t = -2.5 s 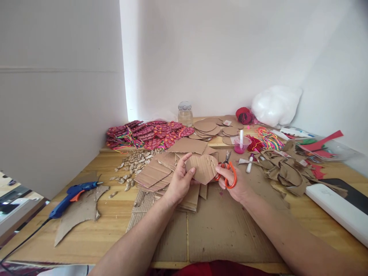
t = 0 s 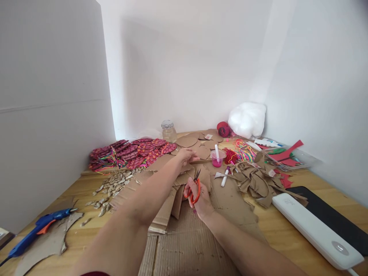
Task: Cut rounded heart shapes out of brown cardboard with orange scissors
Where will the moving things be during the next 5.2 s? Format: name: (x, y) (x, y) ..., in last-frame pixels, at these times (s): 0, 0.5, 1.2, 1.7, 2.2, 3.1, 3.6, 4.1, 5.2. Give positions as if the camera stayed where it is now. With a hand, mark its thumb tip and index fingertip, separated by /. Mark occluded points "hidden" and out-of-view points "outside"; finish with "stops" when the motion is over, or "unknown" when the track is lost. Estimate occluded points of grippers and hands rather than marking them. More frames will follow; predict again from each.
orange-handled scissors: (195, 188) (195, 188) (197, 186) (196, 187) (196, 186) (195, 187) (194, 188) (183, 199) (194, 185)
angular cardboard sheet with tape on one side: (161, 162) (161, 162) (161, 162) (161, 162) (161, 162) (158, 167) (156, 171) (120, 193) (145, 187)
right hand: (189, 177)/(187, 188) (190, 176)/(186, 189) (194, 175)/(188, 187) (194, 174)/(188, 186) (193, 175)/(188, 187) (189, 176)/(186, 188) (185, 179)/(185, 190) (170, 206)/(177, 198) (182, 184)/(188, 186)

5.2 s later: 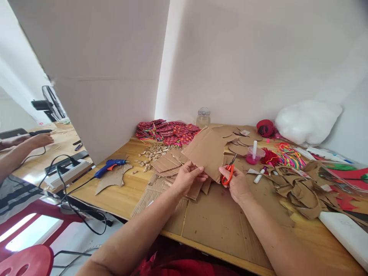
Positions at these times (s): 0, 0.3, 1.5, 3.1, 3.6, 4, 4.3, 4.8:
orange-handled scissors: (229, 172) (232, 170) (235, 168) (241, 168) (240, 167) (245, 165) stops
angular cardboard sheet with tape on one side: (206, 152) (209, 150) (207, 144) (214, 148) (216, 155) (217, 157) (217, 160) (219, 155)
left hand: (205, 167)/(199, 167) (195, 150)/(192, 155) (192, 152)/(193, 154) (197, 155)/(195, 156) (197, 155)/(197, 155) (198, 157)/(199, 155) (200, 158)/(199, 154) unknown
right hand: (219, 167)/(222, 171) (222, 166)/(226, 169) (227, 162)/(228, 169) (232, 160)/(235, 167) (230, 161)/(234, 167) (236, 158)/(234, 166) stops

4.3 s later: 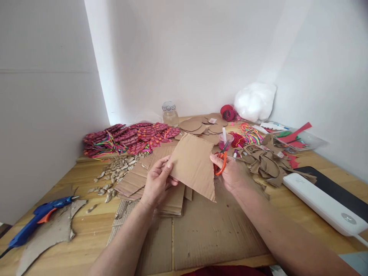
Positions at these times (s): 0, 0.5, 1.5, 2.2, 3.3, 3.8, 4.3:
orange-handled scissors: (221, 159) (223, 160) (219, 164) (219, 164) (223, 166) (217, 167) (221, 168)
angular cardboard sheet with tape on one side: (193, 166) (196, 157) (185, 153) (182, 155) (187, 162) (182, 170) (186, 172)
right hand: (210, 156)/(212, 160) (211, 155)/(213, 158) (208, 158)/(212, 158) (206, 160)/(211, 166) (210, 160)/(212, 164) (204, 164)/(209, 164) (206, 168)/(212, 167)

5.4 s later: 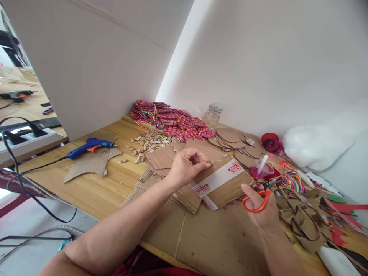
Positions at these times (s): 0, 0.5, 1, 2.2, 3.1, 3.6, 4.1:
left hand: (212, 164)/(206, 163) (206, 158)/(207, 166) (208, 167)/(208, 168) (212, 166)/(207, 168) (207, 151)/(207, 164) (206, 154)/(207, 161) (206, 155)/(206, 161)

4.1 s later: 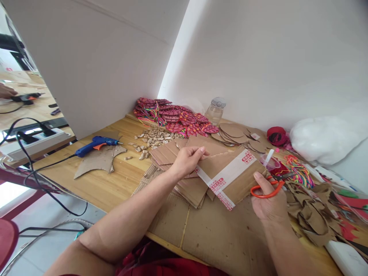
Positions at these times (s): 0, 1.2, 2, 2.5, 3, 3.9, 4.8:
angular cardboard sheet with tape on one side: (229, 176) (231, 175) (226, 177) (235, 182) (235, 185) (228, 192) (232, 190)
left hand: (209, 150)/(209, 157) (218, 158)/(205, 159) (217, 159)/(202, 165) (222, 170)/(214, 173) (226, 168)/(216, 173) (224, 172)/(216, 174) (223, 173)/(215, 177)
right hand: (254, 172)/(258, 179) (253, 173)/(257, 174) (249, 174)/(249, 173) (257, 172)/(258, 172) unknown

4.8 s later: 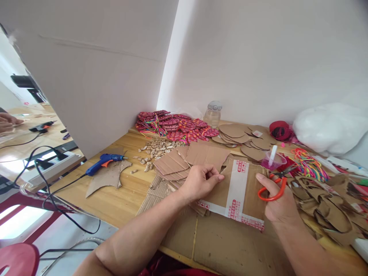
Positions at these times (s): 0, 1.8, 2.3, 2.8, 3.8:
orange-handled scissors: (274, 186) (288, 183) (281, 184) (274, 181) (252, 186)
angular cardboard sheet with tape on one side: (237, 192) (242, 171) (229, 158) (220, 163) (219, 165)
left hand: (225, 177)/(218, 182) (229, 174)/(226, 175) (219, 166)/(216, 165) (219, 164)/(210, 164) (226, 174)/(218, 169)
right hand: (257, 173)/(265, 180) (273, 166)/(263, 166) (263, 173)/(263, 178) (264, 170)/(257, 180) (248, 178)/(246, 190)

